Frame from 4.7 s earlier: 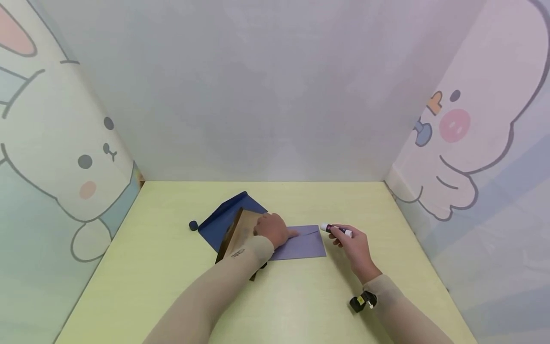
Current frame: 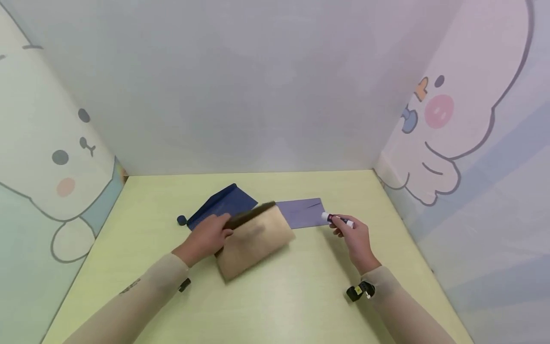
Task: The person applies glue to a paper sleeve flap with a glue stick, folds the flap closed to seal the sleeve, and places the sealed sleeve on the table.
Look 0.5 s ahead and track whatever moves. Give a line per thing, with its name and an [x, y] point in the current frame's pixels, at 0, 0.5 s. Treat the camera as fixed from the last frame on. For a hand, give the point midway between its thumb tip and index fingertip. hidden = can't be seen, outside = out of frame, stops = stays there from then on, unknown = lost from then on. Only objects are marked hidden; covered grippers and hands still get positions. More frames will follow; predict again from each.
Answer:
gold envelope: [253, 241] [266, 252]
left hand: [229, 233] [251, 239]

